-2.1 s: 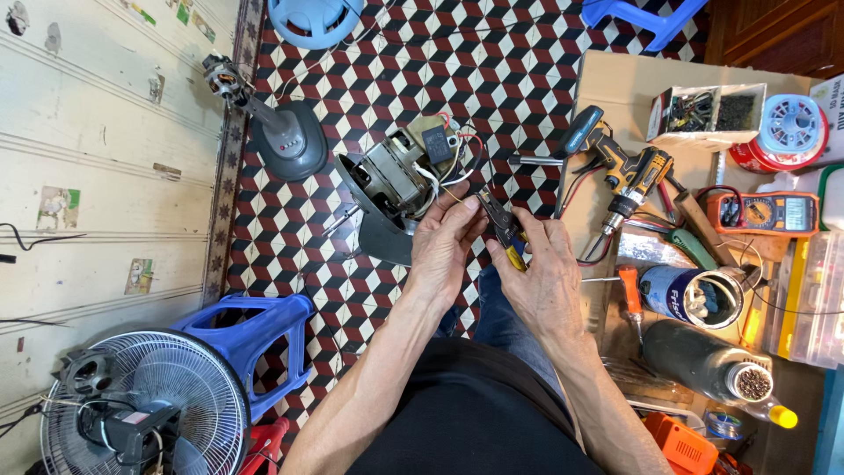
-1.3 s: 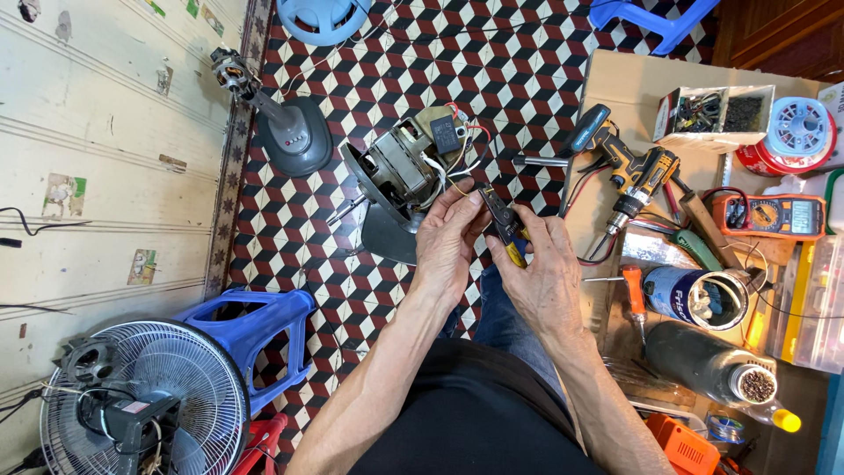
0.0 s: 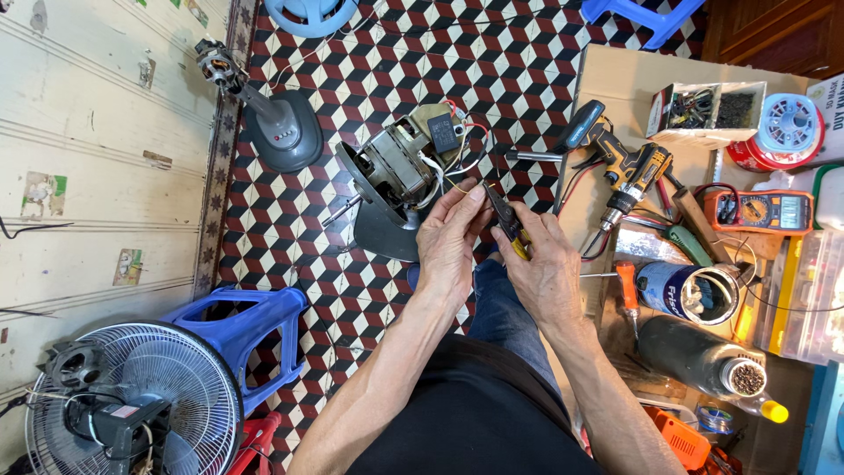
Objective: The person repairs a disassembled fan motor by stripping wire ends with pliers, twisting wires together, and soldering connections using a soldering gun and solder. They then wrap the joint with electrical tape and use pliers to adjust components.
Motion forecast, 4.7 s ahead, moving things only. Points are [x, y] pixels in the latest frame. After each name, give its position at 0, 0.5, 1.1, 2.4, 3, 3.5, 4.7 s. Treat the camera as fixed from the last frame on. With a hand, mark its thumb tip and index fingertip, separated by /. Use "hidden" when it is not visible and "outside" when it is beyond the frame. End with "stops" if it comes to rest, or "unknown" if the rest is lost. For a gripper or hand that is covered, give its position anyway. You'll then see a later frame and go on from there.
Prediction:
yellow-handled wire stripper pliers: [508, 222] [507, 222] [501, 223] [568, 319] [548, 312] stops
thin yellow motor wire: [459, 187] [456, 188] [454, 186] [453, 181] [375, 177] stops
left hand: [475, 195]/[473, 182] [472, 195]/[472, 183] [475, 191]/[478, 192] [478, 183]/[484, 184] [541, 248]/[540, 233] [597, 318]/[577, 342] [641, 346]/[646, 337]
right hand: [495, 233]/[511, 202] [496, 231]/[511, 202] [492, 228]/[508, 202] [554, 339]/[587, 330] [613, 339]/[627, 331] [743, 419]/[707, 414] [727, 446]/[719, 441]

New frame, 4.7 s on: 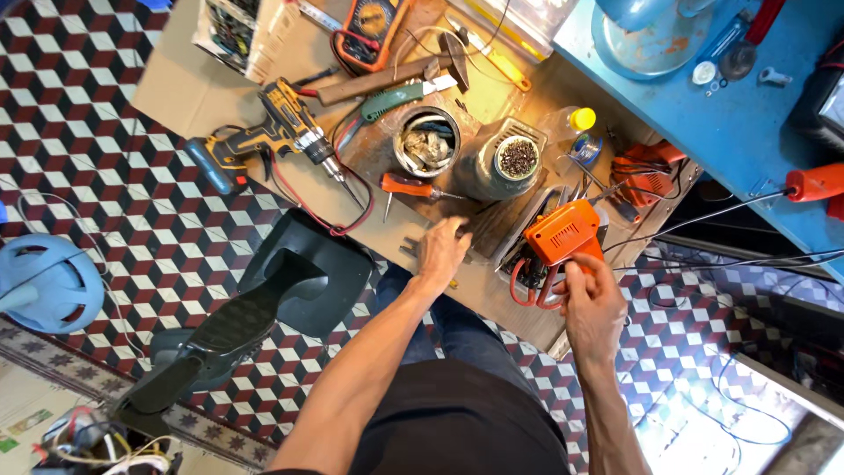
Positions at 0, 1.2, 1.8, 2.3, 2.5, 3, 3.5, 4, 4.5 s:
thin yellow motor wire: [156, 443] [156, 443] [156, 443] [156, 443] [156, 443] [222, 372] [247, 379] [246, 385] [243, 387]
small black insulating sleeve: hidden hidden [485, 289] [262, 462] outside outside outside outside outside
left hand: [469, 235]/[465, 221] [480, 191]/[479, 186] [476, 296]/[465, 287] outside outside outside outside outside outside
right hand: [572, 267]/[571, 259] [547, 288]/[545, 284] [498, 298]/[489, 279] [270, 465]/[267, 454] outside outside outside outside outside

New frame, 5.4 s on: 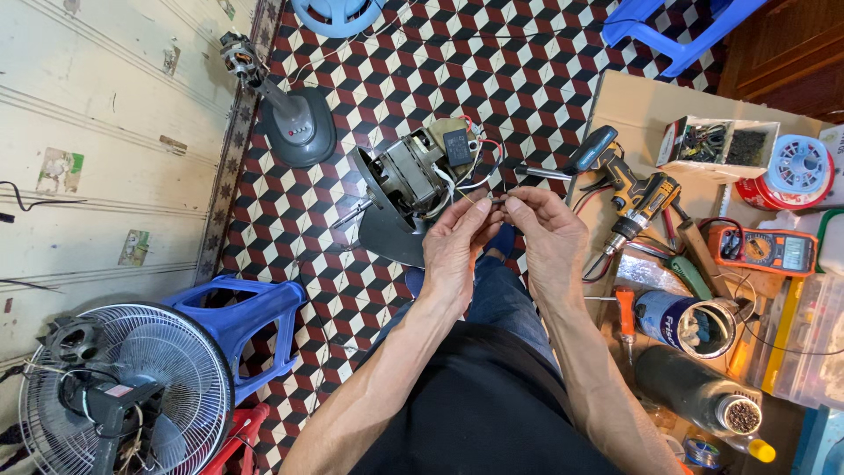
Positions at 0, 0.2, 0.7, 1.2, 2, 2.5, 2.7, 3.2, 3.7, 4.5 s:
thin yellow motor wire: [472, 199] [473, 195] [473, 196] [483, 202] [461, 189] [452, 193] [454, 187] [456, 187] [455, 187] [460, 178]
left hand: [480, 206]/[484, 196] [480, 205]/[486, 194] [470, 202]/[481, 201] [469, 206]/[480, 207] [473, 214]/[465, 201] [453, 203]/[451, 192] [450, 198]/[445, 184] [444, 199]/[444, 186] [437, 194]/[442, 184] [455, 189]/[455, 179]
right hand: [511, 204]/[511, 193] [505, 204]/[508, 188] [519, 196]/[511, 181] [511, 197]/[506, 194] [522, 173]/[517, 149] [470, 189]/[458, 175] [463, 183]/[457, 173] [469, 183]/[455, 173] [468, 185]/[454, 175] [472, 182]/[468, 175]

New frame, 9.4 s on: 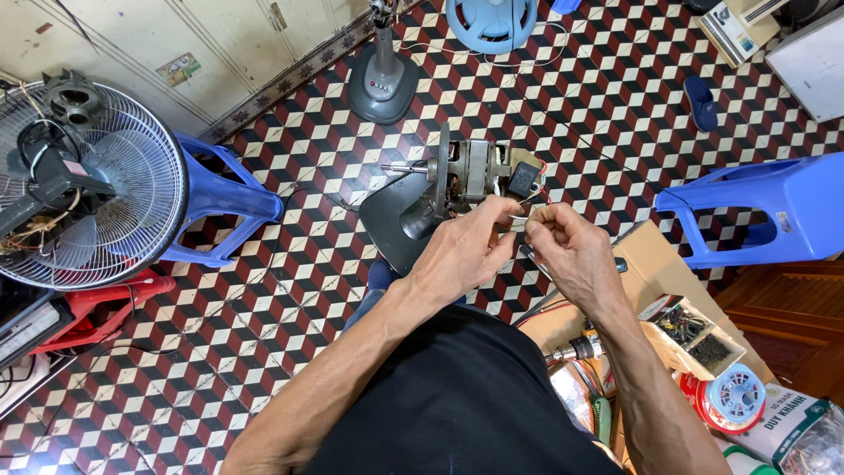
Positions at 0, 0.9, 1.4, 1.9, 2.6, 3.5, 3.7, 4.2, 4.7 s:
right hand: [532, 228]/[531, 228] [532, 230]/[532, 223] [526, 235]/[529, 225] [535, 236]/[529, 228] [528, 240]/[530, 229] [530, 219]/[519, 248] [528, 223]/[524, 244] [528, 230]/[522, 231] [529, 241]/[530, 225]

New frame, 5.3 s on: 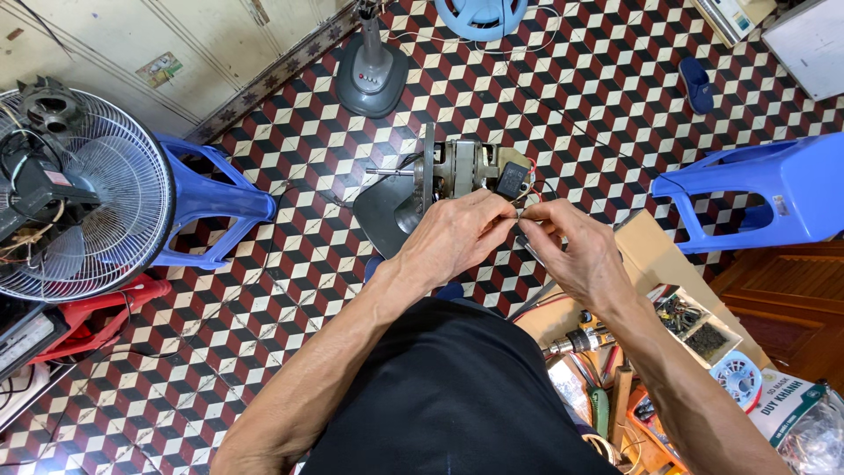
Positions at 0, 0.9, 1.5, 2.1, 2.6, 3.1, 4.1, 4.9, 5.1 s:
right hand: [525, 230]/[526, 215] [539, 213]/[525, 220] [519, 228]/[516, 231] [523, 224]/[517, 227] [519, 227]/[511, 230] [516, 232]/[518, 222] [516, 227]/[519, 217] [517, 225]/[518, 212] [521, 225]/[522, 207]

